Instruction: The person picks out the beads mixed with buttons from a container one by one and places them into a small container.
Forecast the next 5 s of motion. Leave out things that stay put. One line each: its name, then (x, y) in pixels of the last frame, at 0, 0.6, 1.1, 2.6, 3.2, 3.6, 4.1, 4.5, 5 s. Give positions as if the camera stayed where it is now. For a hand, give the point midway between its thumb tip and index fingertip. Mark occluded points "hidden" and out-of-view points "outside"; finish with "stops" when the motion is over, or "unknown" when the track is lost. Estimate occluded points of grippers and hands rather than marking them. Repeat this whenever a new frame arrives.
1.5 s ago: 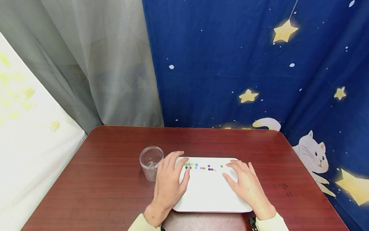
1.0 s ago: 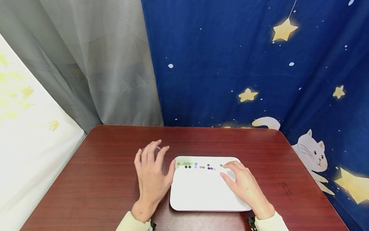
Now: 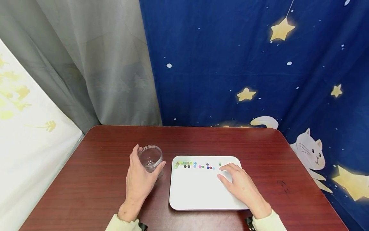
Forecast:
right hand: (216, 173) (215, 173) (214, 173) (214, 167) (211, 166) (212, 165) (211, 164) (209, 164) (207, 162)

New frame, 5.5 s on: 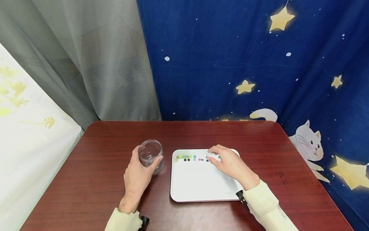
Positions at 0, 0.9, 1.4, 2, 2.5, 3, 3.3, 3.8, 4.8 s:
right hand: (204, 156) (202, 155) (201, 155) (199, 156) (196, 158) (195, 159) (197, 159) (201, 160) (194, 159)

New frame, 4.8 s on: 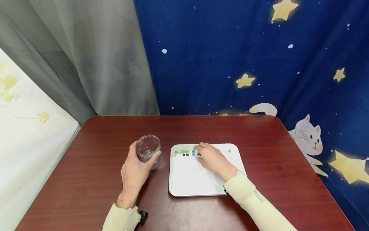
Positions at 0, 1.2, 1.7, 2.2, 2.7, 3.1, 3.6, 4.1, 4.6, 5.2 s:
right hand: (192, 154) (192, 157) (191, 158) (193, 158) (192, 157) (191, 155) (191, 155) (189, 154) (188, 153) (184, 150)

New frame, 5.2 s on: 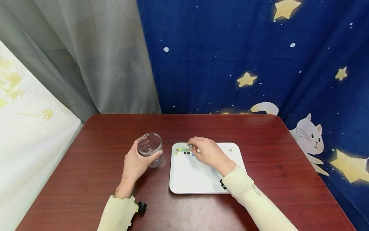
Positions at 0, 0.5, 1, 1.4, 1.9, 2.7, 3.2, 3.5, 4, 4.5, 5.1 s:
small light blue bead: (191, 146) (187, 146) (185, 145) (183, 146) (181, 145) (178, 144) (176, 143) (175, 143) (173, 142) (171, 142) (168, 142)
right hand: (186, 149) (182, 148) (179, 148) (178, 149) (177, 147) (173, 146) (171, 146) (170, 145) (168, 144) (166, 144) (163, 144)

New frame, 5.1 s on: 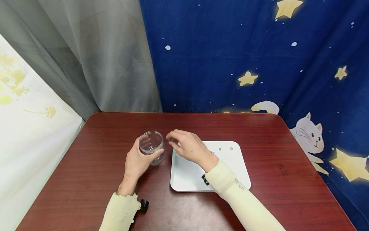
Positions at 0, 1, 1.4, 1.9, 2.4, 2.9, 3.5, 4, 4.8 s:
small light blue bead: (170, 140) (165, 140) (163, 140) (162, 140) (160, 141) hidden hidden hidden hidden
right hand: (165, 142) (161, 142) (159, 142) (158, 142) (156, 142) (154, 142) (154, 142) (155, 142) (160, 140)

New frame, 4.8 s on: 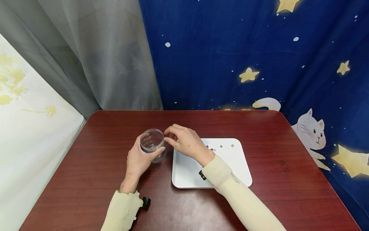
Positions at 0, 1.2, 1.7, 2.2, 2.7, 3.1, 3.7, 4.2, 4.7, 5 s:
right hand: (161, 138) (172, 142) (173, 143) (174, 143) (175, 143) (175, 143) stops

